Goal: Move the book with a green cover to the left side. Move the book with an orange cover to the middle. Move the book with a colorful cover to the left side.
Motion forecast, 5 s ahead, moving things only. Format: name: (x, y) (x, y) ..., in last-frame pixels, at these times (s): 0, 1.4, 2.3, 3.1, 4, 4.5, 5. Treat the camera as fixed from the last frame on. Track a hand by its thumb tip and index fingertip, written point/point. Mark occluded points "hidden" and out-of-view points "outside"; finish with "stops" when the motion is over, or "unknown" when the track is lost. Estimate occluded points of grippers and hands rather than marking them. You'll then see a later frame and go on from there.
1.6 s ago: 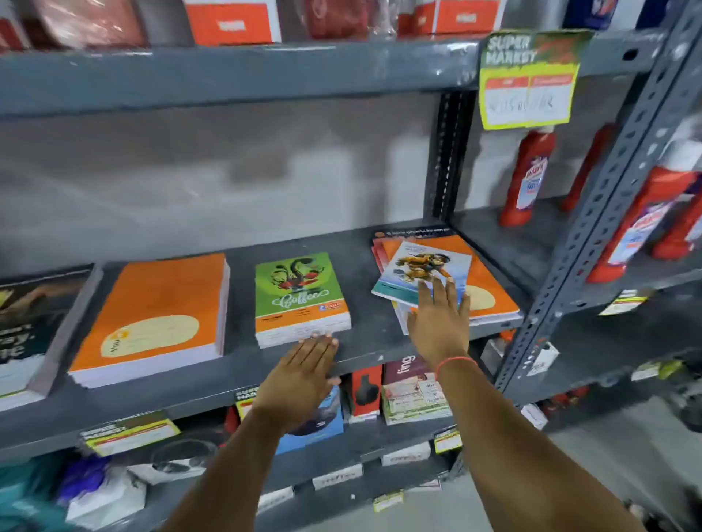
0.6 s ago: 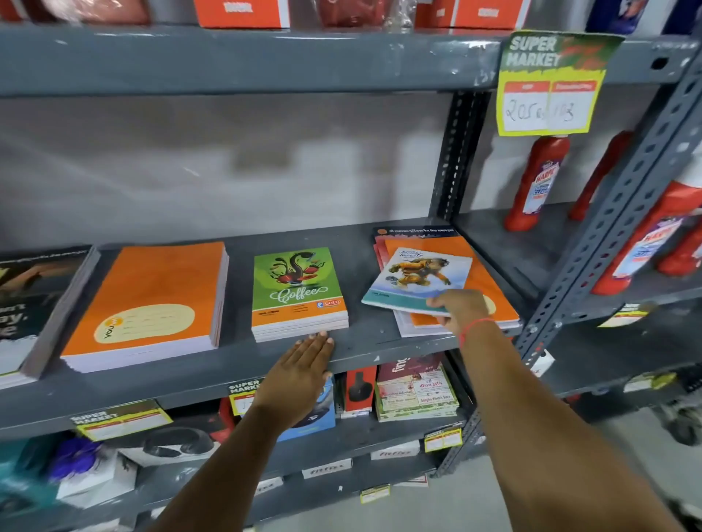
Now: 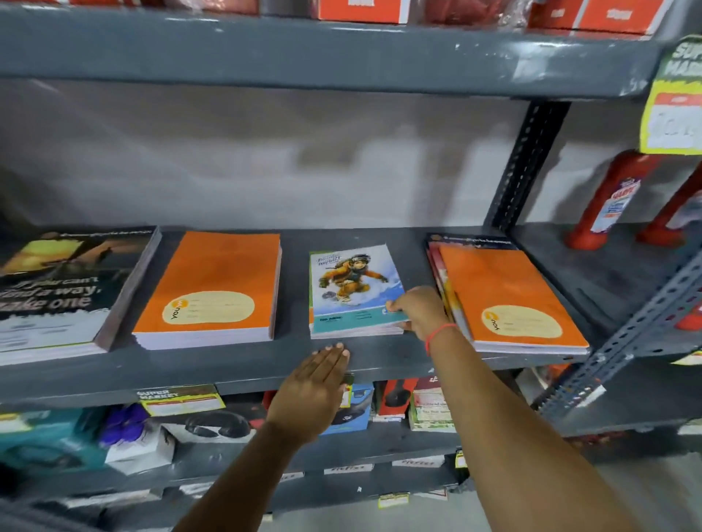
orange notebook: (507, 294) (517, 244) (216, 288) stops
colorful 'Present is a gift' notebook: (466, 240) (466, 240) (466, 240) (488, 287) (507, 254) (333, 226) (84, 281)
left hand: (345, 379)/(343, 360) (478, 286)/(485, 279) (131, 330)/(130, 333) (466, 321)/(452, 323) (480, 303)/(485, 285) (263, 284)/(262, 267) outside
right hand: (384, 306)/(393, 305) (558, 318)/(586, 310) (244, 326)/(272, 302) (535, 332)/(544, 328) (550, 323)/(549, 324) (393, 278)/(410, 269) (88, 316)/(86, 316)

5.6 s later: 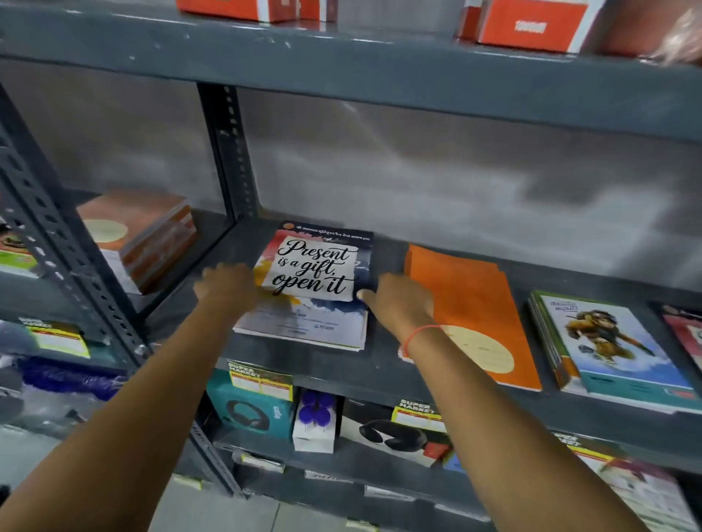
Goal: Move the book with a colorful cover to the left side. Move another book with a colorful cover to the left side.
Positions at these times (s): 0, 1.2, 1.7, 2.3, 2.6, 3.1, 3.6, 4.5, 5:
colorful 'Present is a gift' notebook: (311, 283) (266, 272) (266, 272) (266, 272) hidden hidden hidden hidden hidden
colorful 'Present is a gift' notebook: (684, 329) outside outside (376, 280) (308, 284) (304, 283) (307, 283) (308, 277) (310, 274)
left hand: (240, 292)/(231, 280) outside outside (289, 302)/(288, 295) (243, 305)/(246, 301) (234, 276)/(258, 273) (246, 332)/(243, 294) (244, 326)/(241, 293) (243, 322)/(240, 298)
right hand: (366, 286)/(379, 288) outside outside (410, 303)/(421, 295) (340, 309)/(360, 303) (361, 295)/(375, 291) (339, 350)/(362, 311) (346, 338)/(367, 306) (350, 336)/(367, 312)

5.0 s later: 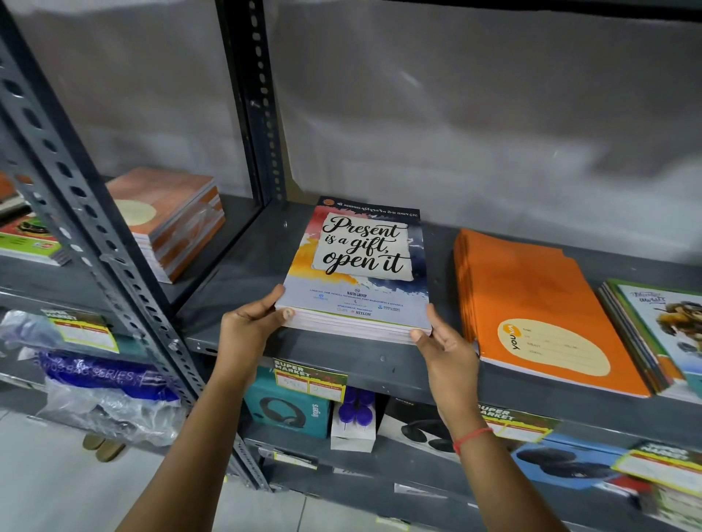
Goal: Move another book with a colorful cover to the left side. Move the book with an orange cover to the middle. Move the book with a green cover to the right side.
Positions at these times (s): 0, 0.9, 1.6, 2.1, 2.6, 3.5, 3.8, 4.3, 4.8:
small notebook with snowboarder cover: (669, 331) (669, 331) (669, 331) (669, 331) (669, 331) (669, 331) (669, 331) (680, 340) (678, 334)
orange notebook: (540, 309) (540, 309) (536, 304) (532, 298) (533, 293) stops
left hand: (288, 314)/(284, 288) (454, 342)/(436, 301) (490, 354)/(472, 313) (485, 347)/(466, 324) (485, 340)/(467, 319) (506, 353)/(479, 322) outside/(679, 348) (681, 393)/(650, 346) (676, 381)/(647, 355)
right hand: (410, 330)/(426, 304) (647, 361)/(661, 331) (601, 388)/(613, 335) (600, 372)/(609, 337) (608, 367)/(612, 339) (693, 395)/outside outside outside outside

